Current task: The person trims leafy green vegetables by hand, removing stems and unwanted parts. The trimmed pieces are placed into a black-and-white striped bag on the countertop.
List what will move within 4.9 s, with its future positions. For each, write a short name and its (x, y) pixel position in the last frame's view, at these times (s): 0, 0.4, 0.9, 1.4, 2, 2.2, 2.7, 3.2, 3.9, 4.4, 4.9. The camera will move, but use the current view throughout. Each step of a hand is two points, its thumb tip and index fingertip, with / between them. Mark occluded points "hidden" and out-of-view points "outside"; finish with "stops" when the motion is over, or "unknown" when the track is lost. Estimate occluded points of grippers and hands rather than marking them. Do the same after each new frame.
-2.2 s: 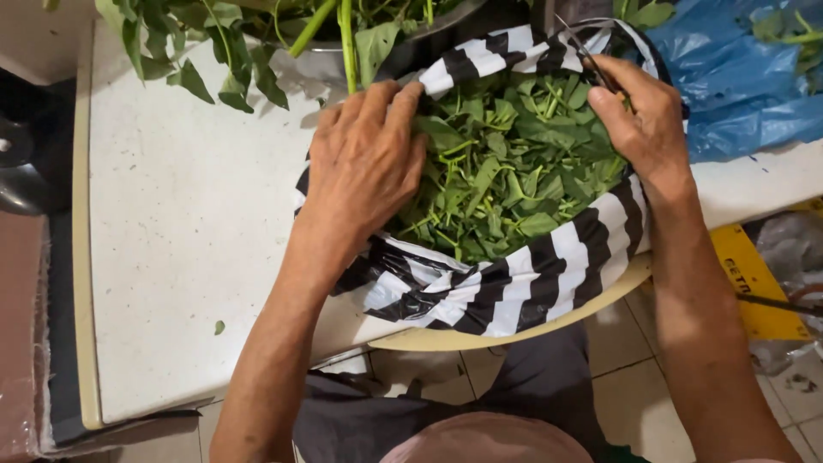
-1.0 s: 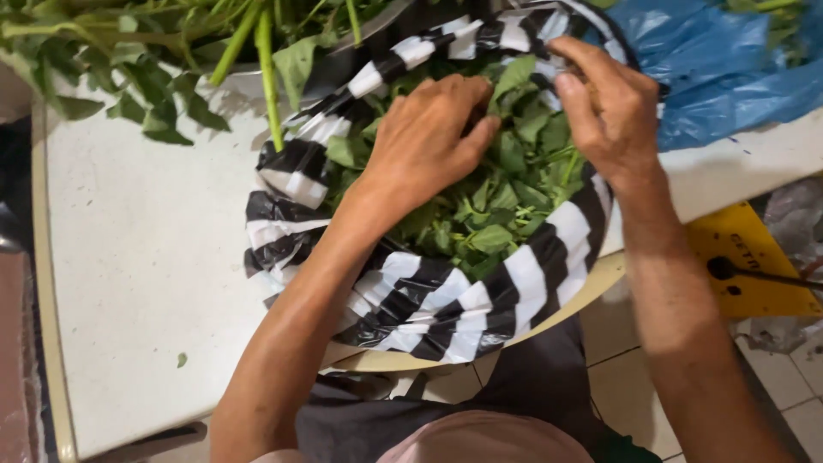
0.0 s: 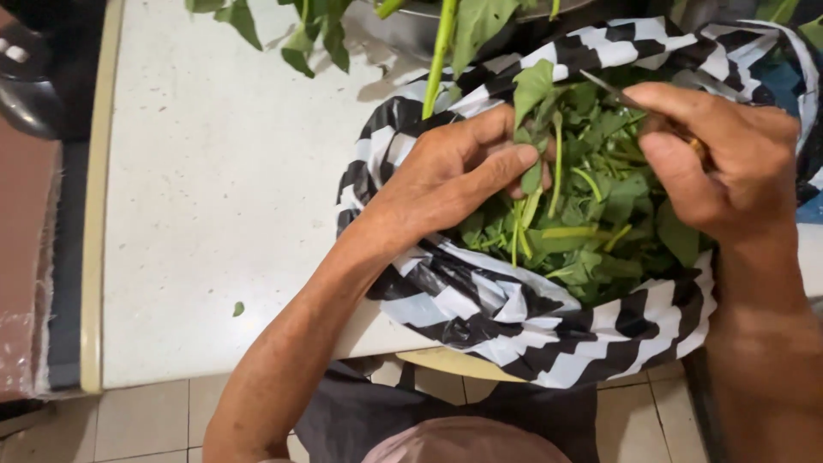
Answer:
small knife with wooden handle: (630, 100) (633, 117) (647, 100) (678, 87) (779, 76) (814, 60) (611, 171) (683, 83) (716, 60) (708, 64) (751, 77)
left hand: (530, 153)/(546, 149) (532, 162)/(535, 169) (558, 195)/(555, 148) (553, 238)/(554, 219) (570, 227)/(580, 199) (557, 225)/(588, 187) (566, 247)/(581, 217) (572, 268)/(573, 234) (629, 177)/(642, 141) (624, 163)/(638, 139) (625, 177)/(630, 139)
right hand: (655, 123)/(643, 88) (666, 138)/(658, 106) (682, 123)/(670, 92) (706, 113)/(702, 77) (761, 111)/(751, 81) (792, 96)/(773, 61) (653, 170)/(625, 153) (713, 112)/(703, 73) (718, 79)/(718, 42) (710, 85)/(707, 48) (753, 115)/(725, 85)

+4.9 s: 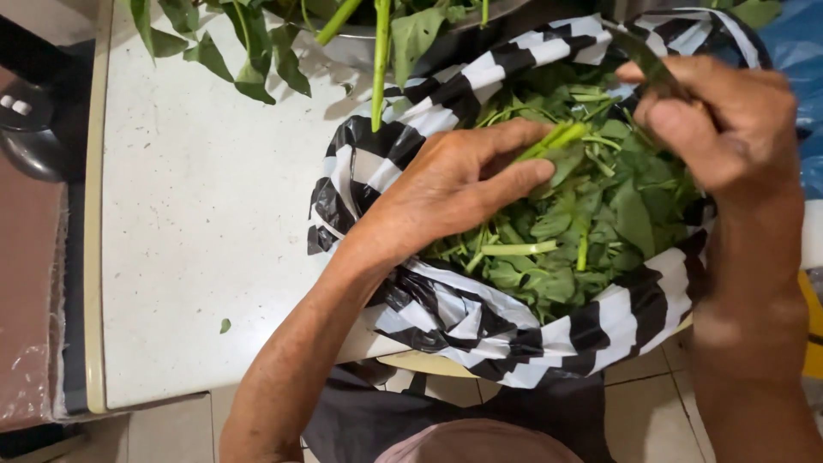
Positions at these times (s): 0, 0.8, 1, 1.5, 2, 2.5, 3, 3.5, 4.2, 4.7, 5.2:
small knife with wooden handle: (651, 66) (710, 86) (673, 128) (678, 93) (540, 186) (538, 187) (535, 179) (553, 179) (554, 192) (546, 183) (530, 165)
thick forked green stem: (550, 143) (614, 160) (595, 180) (534, 151) (503, 137) (504, 141) (515, 145) (536, 148) (520, 151) (530, 155) (523, 146)
left hand: (546, 170)/(553, 134) (501, 156)/(523, 139) (532, 183)/(534, 171) (530, 172)/(527, 174) (482, 136)/(493, 151) (478, 140)/(490, 153) (495, 151)/(508, 158) (496, 145)/(519, 168) (481, 145)/(508, 166) (498, 146)/(521, 166) (492, 150)/(509, 166)
right hand: (657, 99)/(632, 75) (660, 148)/(639, 133) (628, 157)/(619, 142) (690, 105)/(640, 94) (575, 195)/(556, 151) (565, 194)/(549, 149) (567, 189)/(556, 139) (587, 187)/(572, 140) (585, 203)/(565, 145) (581, 190)/(558, 144) (568, 182)/(554, 140)

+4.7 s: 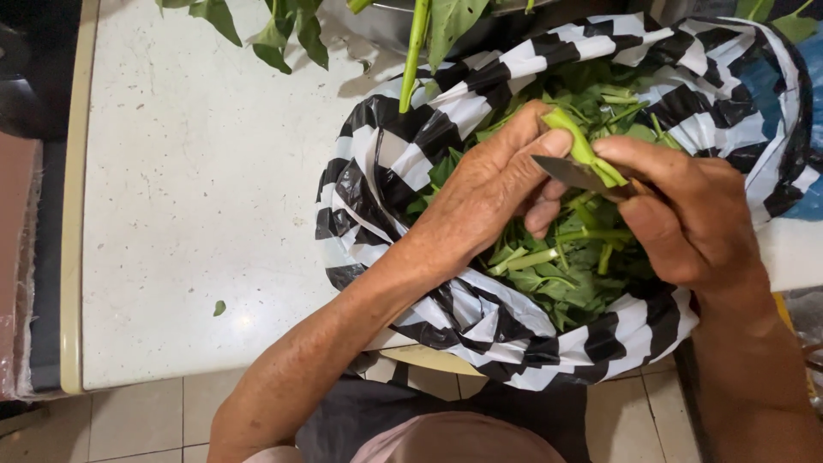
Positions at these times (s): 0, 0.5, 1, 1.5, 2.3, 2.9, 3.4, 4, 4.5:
small knife with wooden handle: (589, 179) (575, 157) (586, 158) (577, 165) (664, 99) (682, 103) (679, 138) (694, 98) (678, 90)
thick forked green stem: (581, 147) (577, 135) (597, 149) (601, 156) hidden hidden hidden hidden hidden
pale green stem piece: (529, 260) (529, 260) (529, 260) (529, 260) (529, 260) (529, 260) (529, 260) (529, 260) (556, 256)
left hand: (559, 133)/(572, 158) (549, 137)/(559, 156) (574, 153)/(586, 161) (576, 167)/(582, 162) (541, 176)/(521, 180) (580, 231)/(576, 216) (568, 192)/(568, 203) (550, 185)/(550, 173) (523, 272)/(523, 254)
right hand: (627, 190)/(609, 138) (617, 181)/(606, 133) (626, 179)/(619, 126) (622, 190)/(618, 136) (696, 129)/(657, 80) (693, 132)/(679, 86) (699, 161)/(657, 126) (708, 141)/(670, 102) (694, 133)/(658, 100)

